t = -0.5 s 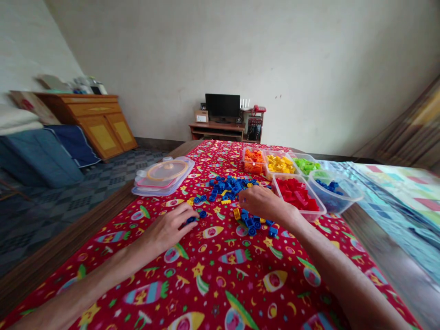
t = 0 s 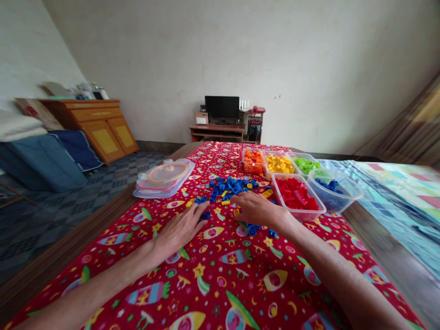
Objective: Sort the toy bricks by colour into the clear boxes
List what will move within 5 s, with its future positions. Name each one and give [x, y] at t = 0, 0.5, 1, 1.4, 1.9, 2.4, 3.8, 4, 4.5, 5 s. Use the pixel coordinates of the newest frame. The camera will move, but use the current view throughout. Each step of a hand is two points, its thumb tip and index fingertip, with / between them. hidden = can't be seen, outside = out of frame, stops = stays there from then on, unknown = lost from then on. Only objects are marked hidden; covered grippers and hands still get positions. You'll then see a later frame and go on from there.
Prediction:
handful of blue bricks: hidden hidden [229, 197] [230, 199] [225, 202] [226, 203] [237, 190] [240, 185] [269, 163] [344, 167]
left hand: [205, 220]/[209, 208] [226, 206]/[227, 206] [230, 192]/[229, 199] [228, 195]/[227, 208] [219, 192]/[225, 187] unknown
right hand: [238, 215]/[233, 207] [242, 214]/[234, 213] [231, 201]/[230, 203] [223, 198]/[226, 196] [217, 208]/[219, 200] [223, 213]/[223, 199] [234, 194]/[235, 188] [237, 191]/[238, 184] [261, 166]/[264, 164] [333, 166]/[334, 164]

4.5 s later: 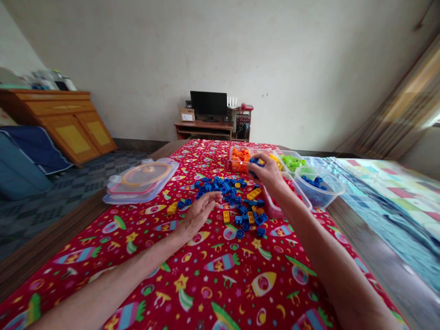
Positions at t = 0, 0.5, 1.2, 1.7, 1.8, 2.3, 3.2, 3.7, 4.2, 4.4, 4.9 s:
handful of blue bricks: [256, 162] [328, 164] hidden hidden hidden hidden hidden hidden hidden hidden hidden
handful of blue bricks: hidden hidden hidden hidden hidden hidden hidden hidden hidden [209, 194] [220, 205]
left hand: [216, 200]/[221, 195] [219, 205]/[226, 207] [204, 196]/[215, 192] [201, 201]/[205, 191] [201, 201]/[205, 192] [197, 191]/[204, 189] [202, 198]/[204, 196] [207, 204]/[215, 199] [207, 200]/[207, 197] [212, 196]/[212, 192] [220, 207]/[226, 201]
right hand: [248, 165]/[251, 163] [318, 163]/[319, 162] [237, 189]/[232, 190] [238, 198]/[230, 197] [237, 199]/[230, 198] [235, 190]/[230, 190] [228, 199]/[231, 199] [225, 204]/[226, 202] [223, 193]/[221, 196] [214, 192]/[213, 198] unknown

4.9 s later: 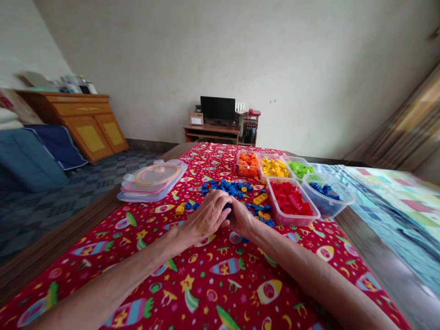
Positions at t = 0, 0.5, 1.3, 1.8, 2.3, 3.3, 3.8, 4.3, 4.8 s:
handful of blue bricks: [228, 208] [228, 208] [333, 169] hidden hidden hidden hidden hidden hidden
left hand: [228, 209]/[234, 204] [224, 211]/[232, 194] [227, 219]/[240, 209] [242, 250]/[262, 244] [242, 223]/[249, 220] [229, 201]/[233, 197] [217, 192]/[221, 190] [218, 195]/[221, 196] [217, 198]/[218, 197]

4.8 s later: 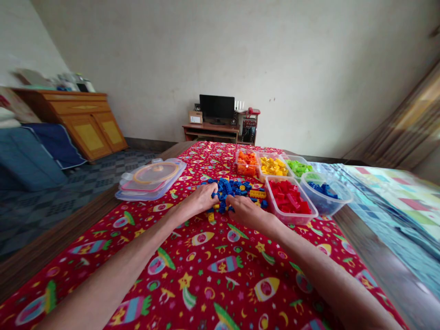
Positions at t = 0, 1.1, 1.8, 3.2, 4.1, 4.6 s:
handful of blue bricks: hidden [242, 189] [233, 194] hidden hidden hidden
left hand: [215, 196]/[217, 196] [220, 186]/[222, 188] [239, 192]/[239, 193] [215, 188]/[219, 187] [201, 202]/[210, 200] [209, 197]/[215, 197]
right hand: [234, 210]/[229, 206] [239, 181]/[237, 185] [237, 181]/[227, 190] unknown

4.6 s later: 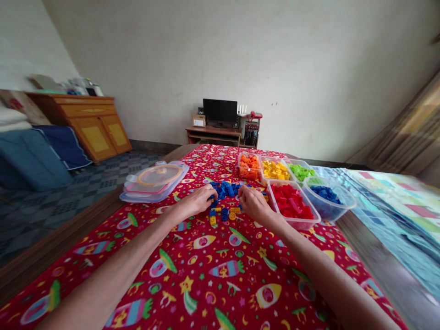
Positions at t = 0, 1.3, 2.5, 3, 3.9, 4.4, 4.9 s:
handful of blue bricks: hidden hidden hidden [231, 208] [234, 203] [324, 165] hidden
left hand: [211, 201]/[217, 200] [212, 202]/[214, 204] [214, 211]/[214, 210] [229, 196]/[230, 195] [220, 177]/[227, 176] [220, 181]/[226, 181] [220, 183]/[226, 184]
right hand: [243, 197]/[239, 198] [221, 221]/[226, 218] [228, 214]/[229, 214] [227, 193]/[225, 199] [230, 191]/[229, 194] [313, 163]/[312, 166] [311, 171]/[309, 176]

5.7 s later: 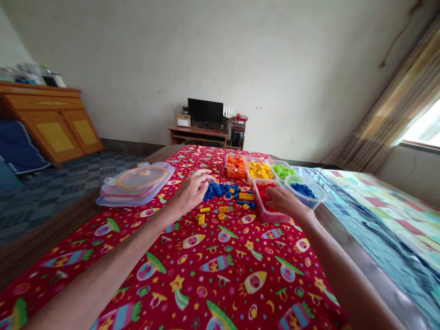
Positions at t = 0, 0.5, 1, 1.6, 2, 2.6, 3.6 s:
handful of blue bricks: hidden hidden [180, 210] [192, 209] [193, 195] [189, 194] [204, 193]
handful of blue bricks: hidden hidden [249, 204] hidden hidden [232, 198] [225, 210]
left hand: [207, 182]/[215, 183] [204, 180]/[211, 180] [182, 204]/[186, 201] [188, 214]/[196, 210] [193, 199]/[198, 198] [191, 197]/[194, 193] [211, 200]/[211, 197]
right hand: [270, 201]/[268, 200] [298, 166]/[299, 167] [250, 185]/[246, 188] [245, 209]/[239, 207] [240, 205]/[237, 205] [231, 196]/[230, 201] [228, 194]/[220, 200]

